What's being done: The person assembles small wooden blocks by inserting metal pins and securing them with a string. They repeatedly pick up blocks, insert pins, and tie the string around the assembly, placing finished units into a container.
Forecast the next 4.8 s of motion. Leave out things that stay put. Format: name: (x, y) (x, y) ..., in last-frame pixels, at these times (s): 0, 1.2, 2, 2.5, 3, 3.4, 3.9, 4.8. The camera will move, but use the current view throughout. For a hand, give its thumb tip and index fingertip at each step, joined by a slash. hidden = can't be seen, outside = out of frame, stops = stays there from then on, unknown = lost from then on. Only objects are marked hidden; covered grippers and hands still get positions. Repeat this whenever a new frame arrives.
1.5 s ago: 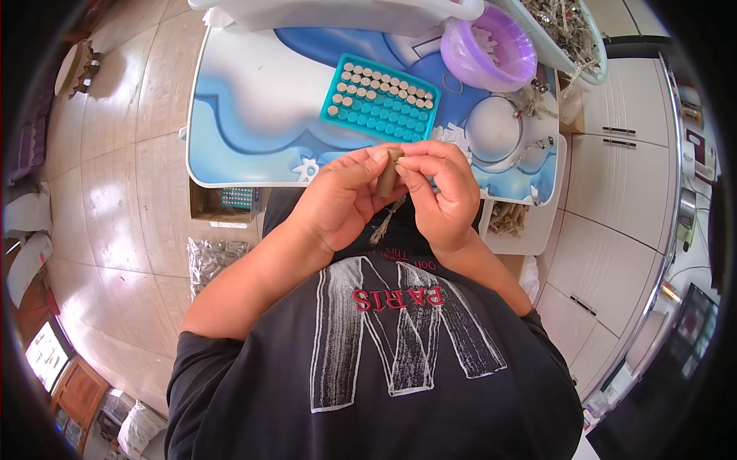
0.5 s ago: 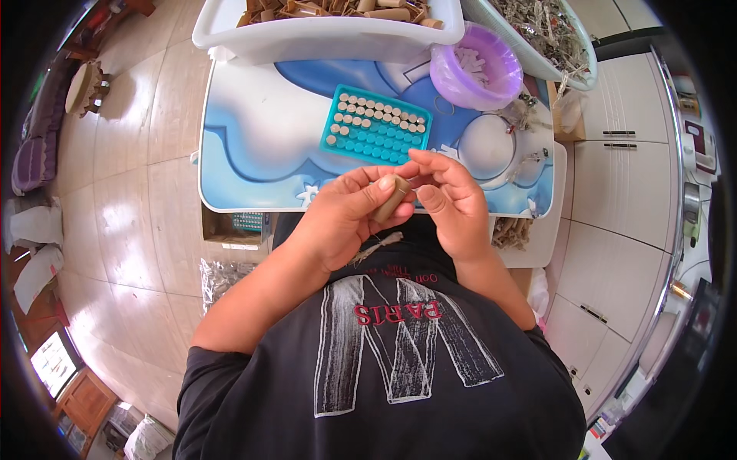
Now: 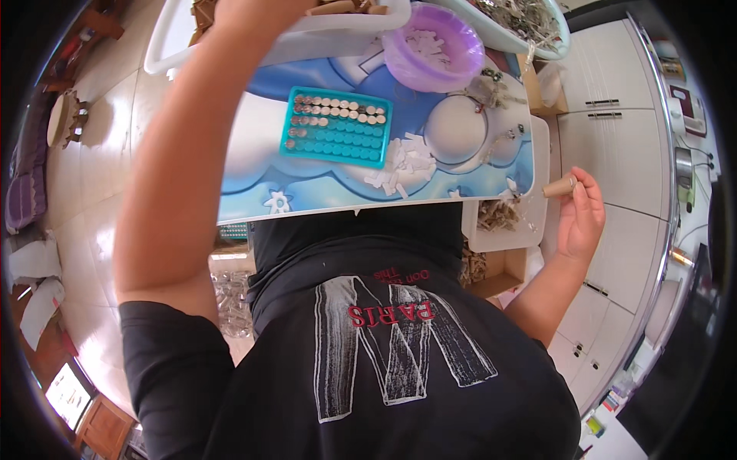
brown hollow half shell: hidden (256, 47) (266, 81) (266, 81) (283, 75) (285, 105) (340, 176) (340, 194)
bundled LED wire with switch board: hidden hidden (346, 234) (369, 186) (375, 231) (375, 236) (353, 243) (345, 245)
left hand: outside (229, 52)/(243, 55) (368, 195)/(374, 189) (368, 198)/(372, 183) (276, 78)/(277, 66) (280, 104)/(292, 95) (332, 168)/(347, 159) (328, 167)/(357, 176)
right hand: (578, 189)/(574, 173) (525, 188)/(531, 180) (386, 201)/(387, 184) (386, 190)/(391, 185) (388, 186)/(388, 177) (376, 183)/(377, 180) (366, 186)/(368, 180) (360, 181)/(359, 175)

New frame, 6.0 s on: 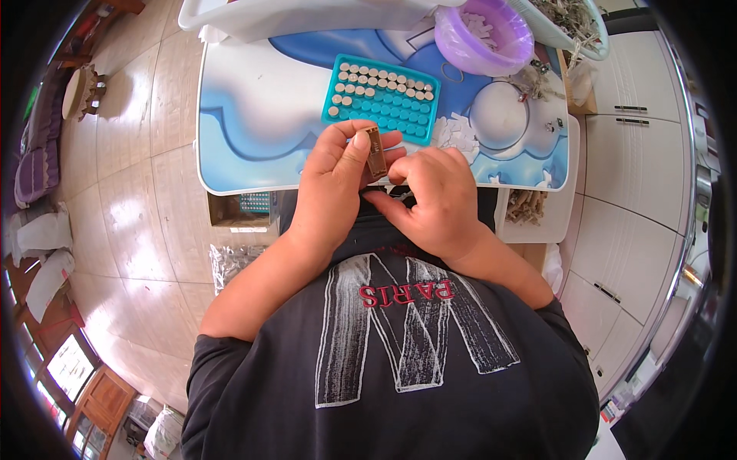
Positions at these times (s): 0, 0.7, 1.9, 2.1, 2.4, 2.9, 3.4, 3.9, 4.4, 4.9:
bundled LED wire with switch board: (377, 182) (383, 183) (374, 207) (381, 204) (388, 196) (384, 193) (374, 194) (384, 194) stops
silver button battery: hidden hidden (431, 90) (432, 96) (383, 142) (382, 137) (380, 136) (381, 137) (382, 137) hidden
silver button battery: hidden hidden hidden hidden hidden (419, 94) (419, 94) (422, 97) (400, 120) (383, 133)
left hand: (359, 130)/(375, 127) (356, 132)/(372, 129) (353, 136)/(374, 133) (359, 131)/(382, 131) (364, 129)/(385, 128) stops
right hand: (381, 193)/(401, 183) (390, 185)/(394, 174) (436, 103)/(439, 95) (436, 103)/(441, 98) (395, 142)/(402, 137) (392, 145)/(398, 140) (395, 147)/(394, 138) (428, 106)/(432, 96) (409, 126)/(417, 119) (391, 141)/(397, 133)

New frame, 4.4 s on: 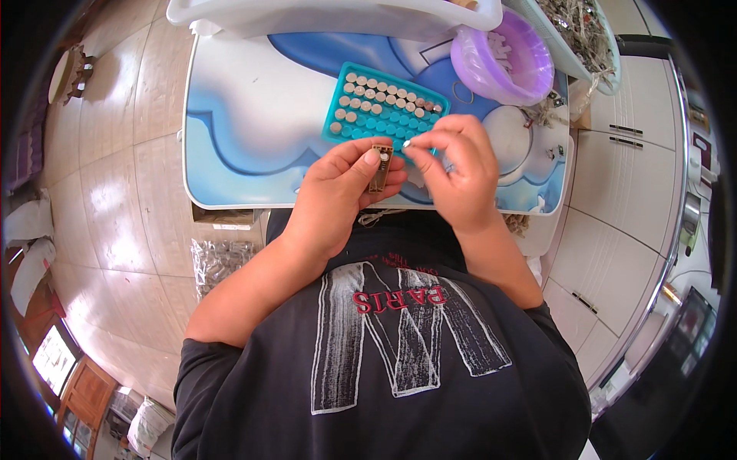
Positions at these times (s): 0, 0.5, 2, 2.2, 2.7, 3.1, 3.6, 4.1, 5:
brown hollow half shell: (380, 169) (381, 172) (381, 175) (382, 173) (382, 170) (381, 173) (374, 180) (374, 176) (368, 179)
bundled LED wire with switch board: (379, 215) (379, 216) (382, 218) (381, 217) (381, 217) (382, 220) (381, 224) (379, 235) (377, 236)
silver button battery: (383, 156) hidden hidden (387, 164) (386, 162) hidden hidden hidden (372, 171)
silver button battery: (407, 144) (388, 157) (386, 159) (388, 160) (387, 156) hidden hidden hidden (373, 168)
silver button battery: (419, 112) (419, 112) (419, 112) (419, 112) (419, 115) (389, 154) (379, 155) (377, 157) (375, 160)
right hand: (414, 148)/(424, 142) (394, 163)/(402, 157) (390, 166)/(403, 160) (394, 163)/(404, 154) (424, 123)/(430, 116) (398, 161)/(407, 157) (397, 163)/(395, 152) outside outside

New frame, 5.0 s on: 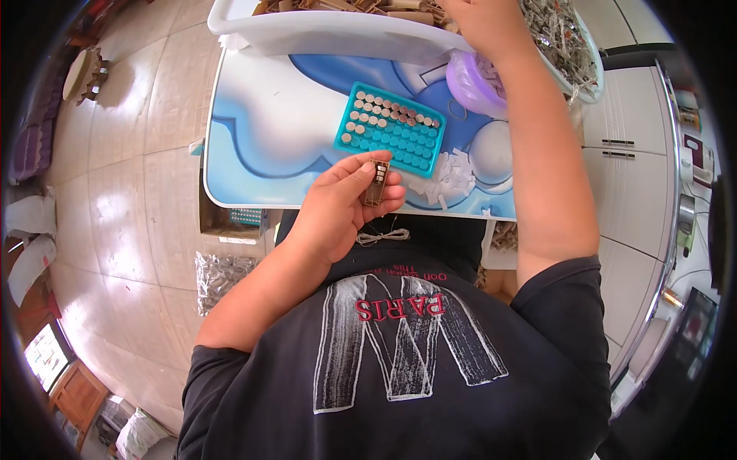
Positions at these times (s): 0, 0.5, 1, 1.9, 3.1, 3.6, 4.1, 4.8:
brown hollow half shell: (375, 185) (382, 193) (353, 191) (308, 168) (382, 197) (386, 199) (411, 203) (416, 220)
bundled LED wire with switch board: (382, 237) (381, 236) (363, 231) (334, 222) (380, 245) (383, 244) hidden hidden
brown rounded cover shell: hidden (408, 146) (374, 156) (367, 151) (387, 197) (390, 192) (415, 198) (419, 216)
brown hollow half shell: hidden (393, 140) (358, 154) (311, 124) stops
left hand: (368, 162)/(387, 157) (386, 165)/(398, 160) (362, 156)/(374, 159) (295, 135)/(320, 140) (371, 159)/(404, 170) (389, 169)/(413, 163) (418, 215)/(414, 168) (416, 216)/(416, 216)
right hand: outside (414, 169)/(407, 144) (384, 165)/(381, 141) (383, 158)/(377, 141) (390, 220)/(394, 172) (391, 218)/(403, 169) (424, 206)/(426, 179) (422, 225)/(418, 206)

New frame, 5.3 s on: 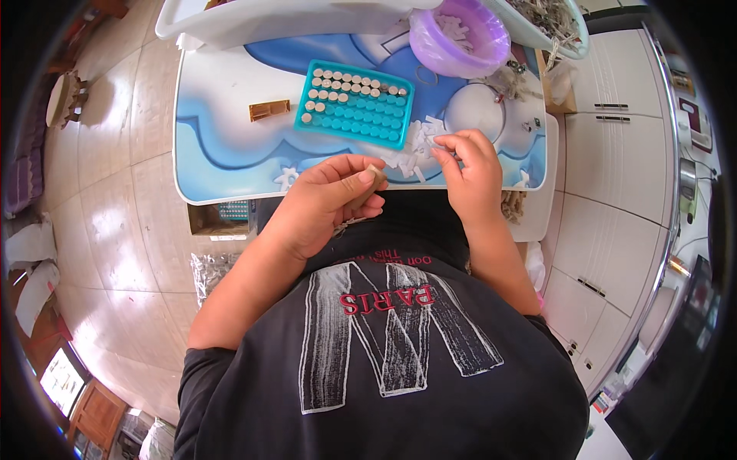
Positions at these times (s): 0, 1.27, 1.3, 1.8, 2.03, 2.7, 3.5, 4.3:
brown hollow half shell: (364, 187) (358, 176) (358, 176) (361, 176) (362, 175) (365, 176) (539, 212) hidden
brown rounded cover shell: (366, 186) (359, 175) (359, 175) (362, 175) (363, 174) (366, 175) (539, 212) hidden
brown hollow half shell: (269, 109) (269, 109) (269, 109) (269, 109) (269, 109) (269, 109) (264, 102) (393, 273)
small white insulating tab: (435, 144) (376, 166) (376, 166) (377, 165) (376, 165) (378, 167) hidden hidden
left hand: (367, 169)/(381, 167) (351, 151)/(373, 155) (351, 152)/(374, 156) (354, 152)/(380, 154) (354, 153)/(376, 154) (359, 154)/(375, 162) (248, 116)/(254, 95) (394, 263)/(407, 261)
right hand: (437, 152)/(441, 144) (388, 173)/(397, 167) (387, 173)/(396, 167) (387, 175)/(392, 165) (386, 174)/(389, 167) (385, 171)/(392, 160) (551, 206)/(550, 206) (582, 130)/(588, 118)

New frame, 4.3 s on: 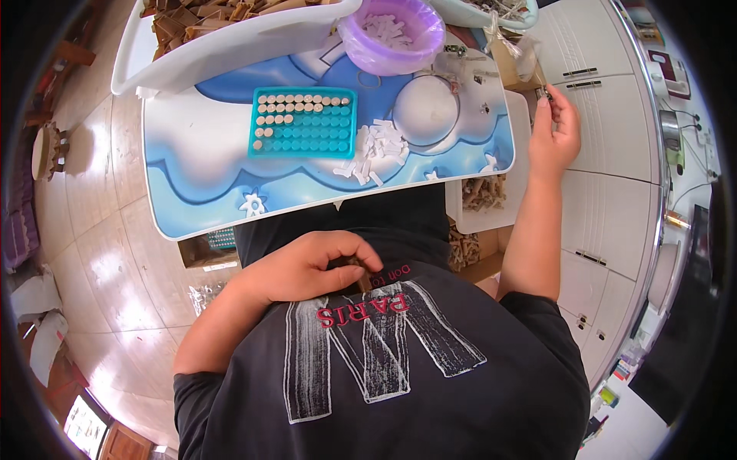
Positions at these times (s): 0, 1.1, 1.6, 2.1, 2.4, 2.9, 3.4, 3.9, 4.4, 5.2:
brown hollow half shell: (363, 279) (304, 202) (305, 168) (329, 181) (330, 187) (332, 192) (331, 194) (327, 196) (314, 185) (305, 165)
bundled LED wire with switch board: (539, 92) (343, 221) (322, 268) (304, 245) (311, 249) (310, 249) (309, 241) (323, 173) (320, 231) (309, 217)
left hand: (361, 270)/(375, 266) (290, 145)/(326, 146) (281, 146)/(313, 134) (313, 174)/(326, 149) (316, 178)/(333, 153) (314, 173)/(329, 159) (317, 174)/(329, 164) (321, 180)/(325, 166) (302, 165)/(309, 156) (296, 160)/(300, 149)
right hand: (542, 100)/(545, 86) (376, 168)/(380, 168) (332, 216)/(336, 213) (340, 170)/(348, 167) (338, 166)/(345, 163) (337, 170)/(342, 166) (335, 180)/(340, 169) (335, 175)/(343, 171) (323, 191)/(339, 172) (325, 183)/(321, 163)

